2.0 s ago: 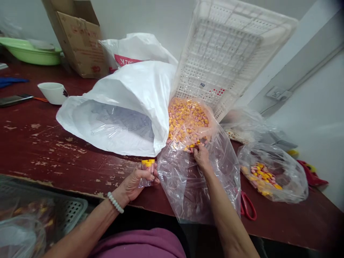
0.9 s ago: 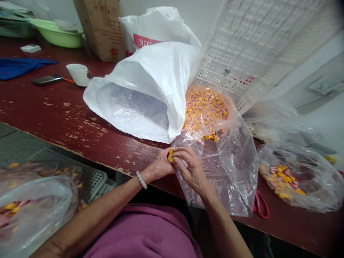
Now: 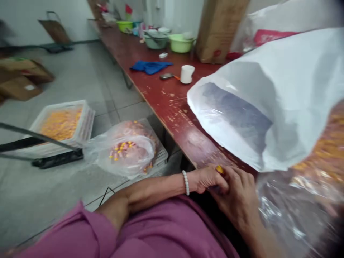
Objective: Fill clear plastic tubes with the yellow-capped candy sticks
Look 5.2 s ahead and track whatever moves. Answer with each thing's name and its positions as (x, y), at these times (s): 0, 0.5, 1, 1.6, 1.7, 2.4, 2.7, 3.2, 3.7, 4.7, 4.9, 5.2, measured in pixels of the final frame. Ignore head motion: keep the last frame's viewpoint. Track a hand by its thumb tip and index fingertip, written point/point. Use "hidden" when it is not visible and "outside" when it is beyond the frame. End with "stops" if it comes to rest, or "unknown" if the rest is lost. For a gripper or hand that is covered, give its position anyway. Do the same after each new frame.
bunch of clear plastic tubes: (219, 174) (126, 149) hidden hidden hidden hidden hidden hidden hidden hidden hidden hidden
bunch of clear plastic tubes: hidden hidden hidden (207, 109) (208, 110) (210, 109) (216, 110) (224, 119) (224, 133) (220, 137) (219, 136) (221, 141)
left hand: (229, 188)/(227, 183) (142, 148)/(136, 149) (136, 141)/(133, 145) (197, 109)/(204, 106) (200, 109)/(207, 106) (204, 114)/(207, 110) (208, 109)/(214, 108) (222, 122)/(223, 119) (229, 137)/(233, 129) (225, 147)/(229, 136) (226, 146)/(229, 135) (229, 154)/(237, 142)
right hand: (210, 179)/(218, 165) (179, 180)/(178, 160) (218, 143)/(214, 134) (215, 117)/(210, 114) (216, 118)/(211, 115) (217, 134)/(213, 126) (220, 134)/(219, 128) (230, 129)/(231, 126) (220, 134)/(223, 129) (244, 128)/(253, 127) (242, 133)/(249, 130) (231, 141)/(231, 139)

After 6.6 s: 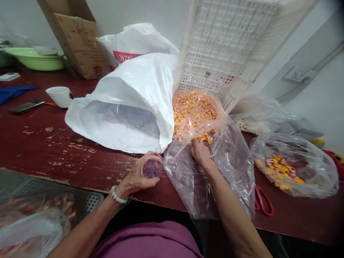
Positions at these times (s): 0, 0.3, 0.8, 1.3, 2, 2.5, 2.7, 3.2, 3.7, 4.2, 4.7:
bunch of clear plastic tubes: (152, 168) (161, 177) (164, 176) (160, 171) (167, 171) (158, 165) (161, 165) (168, 166) (165, 166) (159, 162) (155, 163)
left hand: (157, 178)/(162, 165) (164, 186)/(172, 175) (167, 193)/(171, 175) (165, 185)/(169, 170) (173, 186)/(176, 170) (163, 178)/(166, 164) (167, 178)/(168, 163) (170, 177)/(173, 163) (168, 176)/(170, 162) (164, 175)/(165, 161) (160, 175)/(161, 161)
right hand: (194, 146)/(193, 142) (193, 145)/(193, 142) (176, 164)/(170, 162) (203, 149)/(199, 145) (173, 180)/(173, 167) (201, 139)/(201, 137) (199, 139)/(201, 137) (180, 168)/(175, 164) (187, 174)/(174, 164) (194, 137)/(194, 137) (181, 141)/(182, 137)

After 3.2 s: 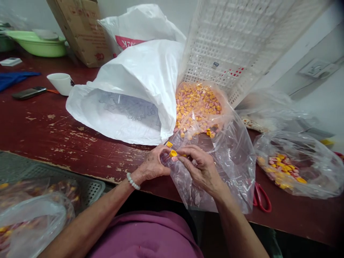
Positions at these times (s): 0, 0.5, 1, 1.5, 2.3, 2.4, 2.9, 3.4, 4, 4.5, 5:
bunch of clear plastic tubes: (168, 158) (165, 157) (160, 154) (155, 154) (162, 156) (163, 157) (165, 160) (160, 158) (168, 168) (168, 168) (149, 167)
yellow-capped candy stick: hidden hidden hidden hidden (185, 151) (174, 157) (159, 163) (157, 159) (164, 169) (164, 171) hidden
yellow-capped candy stick: hidden hidden hidden hidden hidden hidden hidden hidden (177, 158) (167, 163) hidden
left hand: (170, 168)/(173, 155) (167, 167)/(170, 154) (164, 166)/(166, 153) (159, 166)/(162, 153) (163, 166)/(165, 153) (165, 168)/(166, 155) (164, 169)/(167, 159) (160, 168)/(163, 156) (165, 174)/(173, 163) (164, 176)/(170, 168) (153, 183)/(155, 171)
right hand: (180, 160)/(175, 156) (187, 166)/(174, 156) (196, 131)/(196, 131) (182, 134)/(184, 131) (192, 148)/(192, 142) (180, 155)/(179, 148) (173, 167)/(161, 162) (194, 147)/(190, 144) (181, 153)/(178, 151) (179, 165)/(168, 159) (150, 191)/(157, 152)

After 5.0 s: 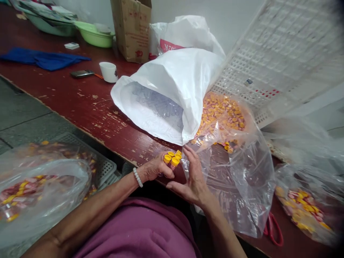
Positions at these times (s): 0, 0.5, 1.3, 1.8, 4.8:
bunch of clear plastic tubes: (171, 161) (143, 165) (102, 177) (81, 185) hidden
left hand: (173, 176)/(176, 166) (147, 176)/(148, 171) (109, 187)/(115, 175) (71, 198)/(94, 176) (92, 134)/(97, 126)
right hand: (169, 182)/(184, 149) (135, 181)/(143, 156) (101, 198)/(101, 164) (89, 209)/(91, 159) (162, 123)/(155, 120)

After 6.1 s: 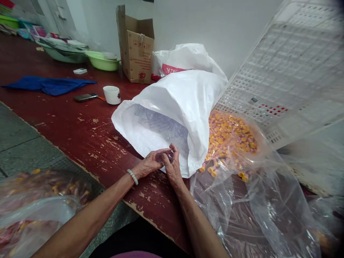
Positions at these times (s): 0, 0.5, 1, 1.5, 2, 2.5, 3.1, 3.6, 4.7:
bunch of clear plastic tubes: (164, 156) (168, 168) (165, 165) (166, 166) (165, 167) (176, 183) (194, 200) (184, 191) (193, 198)
yellow-capped candy stick: hidden hidden hidden hidden hidden (231, 184) (204, 199) (189, 185) (199, 191)
left hand: (168, 164)/(173, 150) (174, 175)/(174, 160) (175, 175)/(171, 161) (175, 174)/(171, 161) (175, 176)/(171, 162) (187, 194)/(186, 176) (195, 214)/(202, 200) (188, 204)/(190, 193) (199, 214)/(201, 198)
right hand: (164, 153)/(171, 145) (175, 156)/(176, 148) (249, 186)/(243, 181) (199, 155)/(199, 150) (219, 171)/(216, 167) (233, 181)/(228, 174) (212, 215)/(204, 187) (230, 191)/(224, 183) (202, 221)/(202, 205)

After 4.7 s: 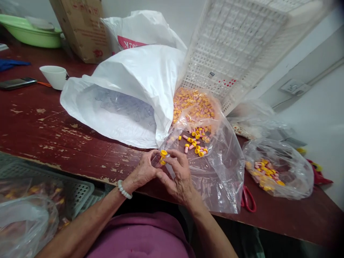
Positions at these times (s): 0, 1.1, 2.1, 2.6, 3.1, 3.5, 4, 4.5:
bunch of clear plastic tubes: (159, 159) (161, 160) (160, 162) (160, 164) (148, 164) (76, 191) outside hidden
yellow-capped candy stick: hidden hidden (186, 145) (159, 160) hidden hidden hidden hidden
left hand: (163, 169)/(165, 158) (164, 169)/(166, 159) (157, 170)/(164, 159) (156, 174)/(163, 165) (150, 179)/(153, 166) (86, 206)/(91, 187) outside outside
right hand: (162, 170)/(163, 160) (158, 172)/(159, 162) (188, 147)/(185, 141) (176, 164)/(165, 154) (152, 180)/(148, 156) (100, 202)/(106, 161) (108, 192)/(103, 177) (141, 133)/(135, 127)

